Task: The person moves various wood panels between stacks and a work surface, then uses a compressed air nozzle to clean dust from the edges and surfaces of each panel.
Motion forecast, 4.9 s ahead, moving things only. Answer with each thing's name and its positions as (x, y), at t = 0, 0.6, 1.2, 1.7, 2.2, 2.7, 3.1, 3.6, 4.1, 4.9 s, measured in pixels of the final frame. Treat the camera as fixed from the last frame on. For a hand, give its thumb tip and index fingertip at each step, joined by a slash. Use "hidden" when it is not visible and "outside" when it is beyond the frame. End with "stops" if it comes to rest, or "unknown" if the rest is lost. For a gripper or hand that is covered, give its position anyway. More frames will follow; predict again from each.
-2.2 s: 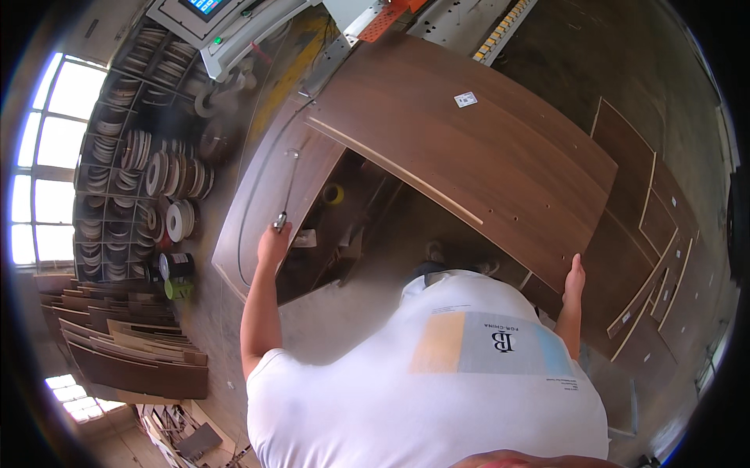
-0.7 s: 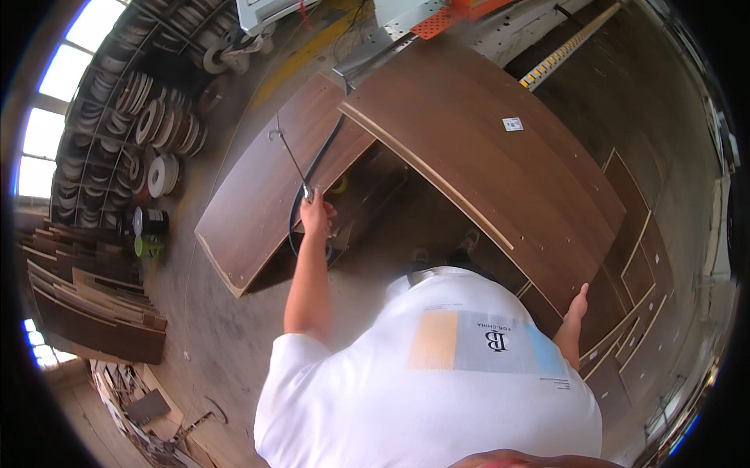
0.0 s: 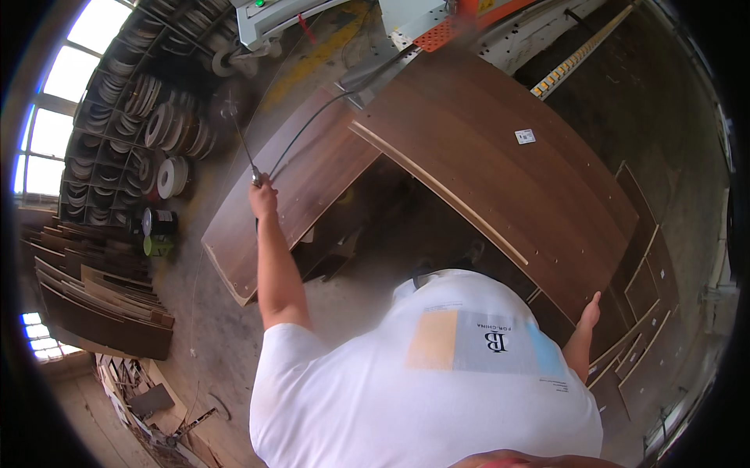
large brown grooved wood panel: (504, 170) (494, 169) (515, 153) (538, 138) (619, 71) stops
metal compressed air gun with hose: (252, 165) (422, 176) (461, 140) (442, 130) (298, 53) (311, 40) (322, 35) stops
left hand: (272, 170)/(275, 176) (433, 201)/(432, 196) (460, 168)/(459, 167) (410, 150)/(406, 140) (310, 64)/(303, 61) (308, 47)/(307, 41) (456, 100)/(454, 96) (484, 280)/(487, 275) (481, 259)/(479, 261) (487, 309)/(483, 311)
right hand: (599, 294)/(586, 299) (572, 300)/(558, 309) (591, 278)/(577, 289) (607, 248)/(596, 257) (594, 261)/(595, 268) (492, 305)/(496, 306) (471, 316)/(467, 317) (445, 359)/(442, 355) (448, 372)/(445, 369) (552, 382)/(547, 383)

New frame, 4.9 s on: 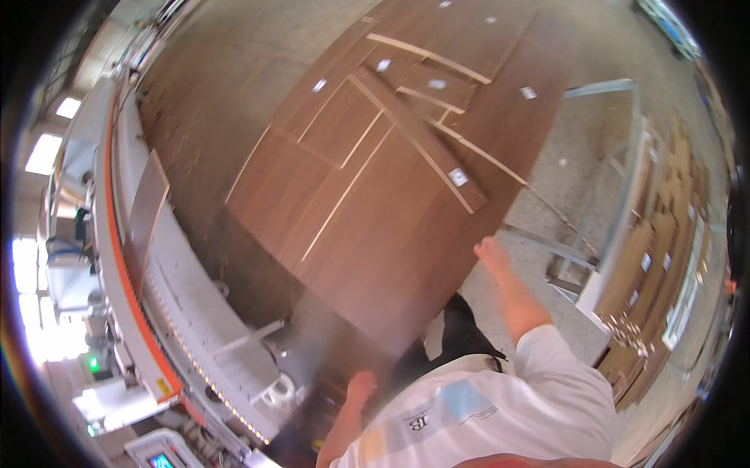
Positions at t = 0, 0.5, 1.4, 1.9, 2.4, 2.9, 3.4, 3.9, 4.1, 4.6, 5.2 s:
long narrow wood strip: (418, 132) (415, 122) (320, 348) (309, 455) (263, 458) (232, 448) (226, 442) (220, 436) (220, 437) (211, 435) (196, 437)
left hand: (369, 379)/(372, 380) (431, 386)/(433, 381) (342, 400)/(325, 393) (329, 439)/(315, 439) (297, 451)/(283, 451) (261, 448)/(251, 449) (237, 431)/(232, 429) (221, 414)/(216, 411) (225, 418)/(218, 415) (246, 441)/(241, 438) (271, 402)/(269, 396)
right hand: (478, 248)/(483, 249) (456, 198)/(473, 179) (477, 321)/(467, 313) (377, 377)/(345, 379) (290, 369)/(269, 359) (308, 359)/(299, 343) (343, 363)/(345, 347) (367, 354)/(369, 342) (346, 360)/(349, 344) (361, 369)/(364, 355) (414, 394)/(419, 387)

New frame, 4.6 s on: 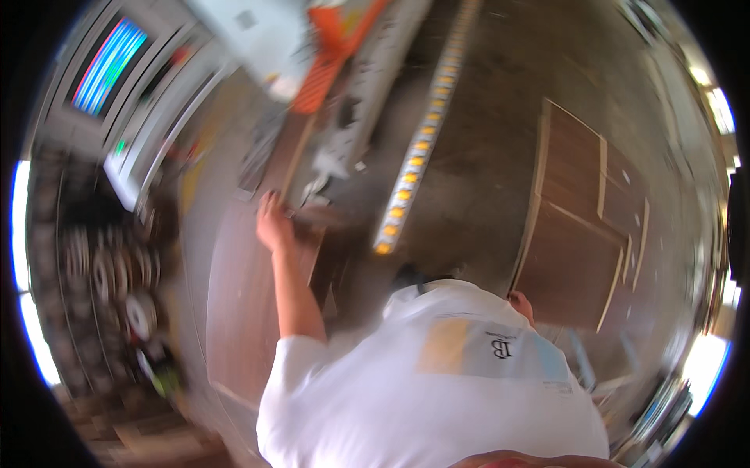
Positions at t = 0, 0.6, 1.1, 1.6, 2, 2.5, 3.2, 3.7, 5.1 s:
long narrow wood strip: (288, 152) (347, 147) hidden hidden hidden hidden hidden hidden hidden
small brown wood panel: (634, 257) (634, 257) (634, 257) (634, 257) (634, 257) (634, 257) (633, 259) (625, 258) (481, 377)
left hand: (278, 206)/(277, 194) (493, 256)/(499, 250) (490, 343)/(491, 336) (506, 306)/(503, 303) (528, 296)/(527, 294) (517, 327)/(515, 324) (549, 347)/(546, 347) (538, 335)/(533, 333) (449, 369)/(449, 367)
right hand: (504, 300)/(510, 293) (485, 347)/(484, 345) (471, 380)/(468, 377) (503, 387)/(501, 384) (549, 364)/(543, 362) (592, 306)/(587, 310) (611, 271)/(608, 275) (610, 267)/(601, 268) (501, 331)/(499, 321)

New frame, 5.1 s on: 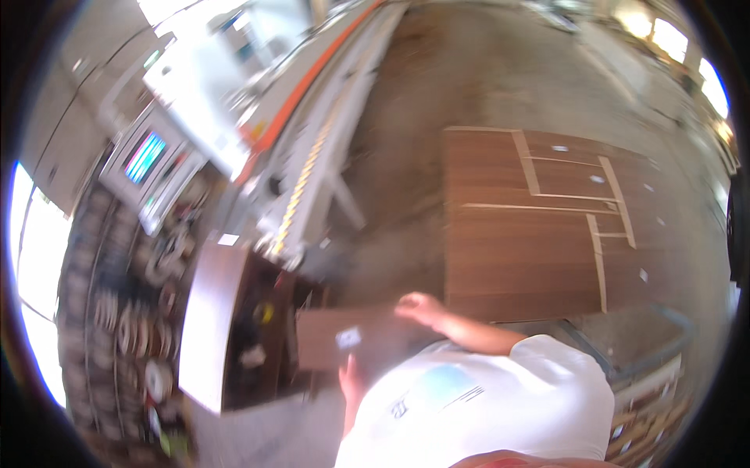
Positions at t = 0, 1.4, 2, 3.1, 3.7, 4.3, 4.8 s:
metal compressed air gun with hose: hidden (176, 213) (176, 231) (210, 258) (232, 262) (241, 250) (228, 250)
small brown wood panel: (352, 338) (295, 201) (280, 179) (262, 193) (248, 192) (286, 159) (310, 82)
left hand: (350, 356)/(354, 358) (198, 212)/(198, 218) (201, 251)/(196, 248) (238, 290)/(240, 295) (257, 296)/(256, 302) (265, 284)/(263, 295) (256, 288)/(253, 294)
right hand: (397, 310)/(399, 304) (326, 210)/(335, 205) (313, 187)/(320, 184) (298, 191)/(304, 194) (280, 197)/(292, 200) (304, 156)/(314, 161) (301, 180)/(299, 184)

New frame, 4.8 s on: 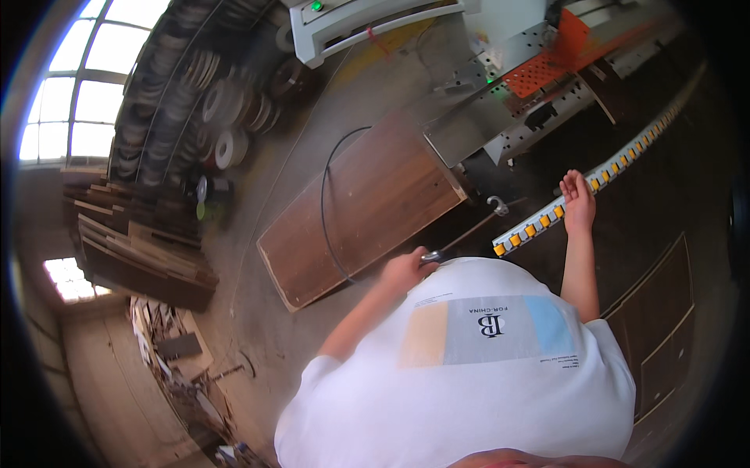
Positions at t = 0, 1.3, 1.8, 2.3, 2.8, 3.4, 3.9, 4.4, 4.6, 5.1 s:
metal compressed air gun with hose: (445, 249) (518, 366) (508, 400) (474, 341) (340, 100) (363, 36) (381, 74) (381, 74) (381, 74) hidden
left hand: (433, 263)/(423, 255) (499, 334)/(510, 319) (496, 363)/(504, 352) (456, 309)/(463, 295) (367, 106)/(365, 102) (391, 52)/(385, 49) (516, 310)/(524, 312) (459, 454)/(454, 451) (453, 462)/(447, 458) outside/(455, 467)
right hand: (582, 175)/(574, 171) (445, 367)/(444, 365) (511, 402)/(508, 398) (547, 377)/(534, 378) (509, 356)/(506, 361) (489, 372)/(485, 371) (513, 388)/(514, 388) (411, 429)/(422, 434) (434, 440)/(443, 446) outside

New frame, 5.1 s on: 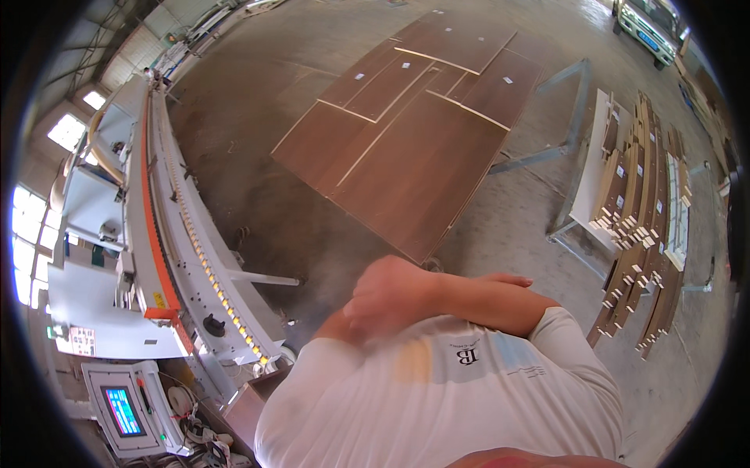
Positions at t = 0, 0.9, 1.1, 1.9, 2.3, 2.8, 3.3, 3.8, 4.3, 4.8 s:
medium rectangular brown wood panel: (504, 83) (504, 83) (504, 83) (507, 89) (498, 82) (474, 111) (449, 168) (393, 260) (336, 315) (290, 312)
left hand: (511, 285)/(518, 292) (435, 218)/(437, 223) (412, 232)/(416, 239) (456, 206)/(457, 215) (469, 164)/(464, 166) (431, 177)/(433, 186) (406, 267)/(419, 271) (370, 397)/(381, 391) (333, 430)/(340, 425) (271, 407)/(284, 408)
right hand: (360, 325)/(367, 316) (487, 171)/(487, 178) (497, 170)/(497, 175) (513, 143)/(515, 155) (498, 143)/(495, 156) (512, 143)/(506, 152) (493, 166)/(491, 174) (465, 134)/(455, 143) (402, 187)/(395, 193) (367, 196)/(362, 202)

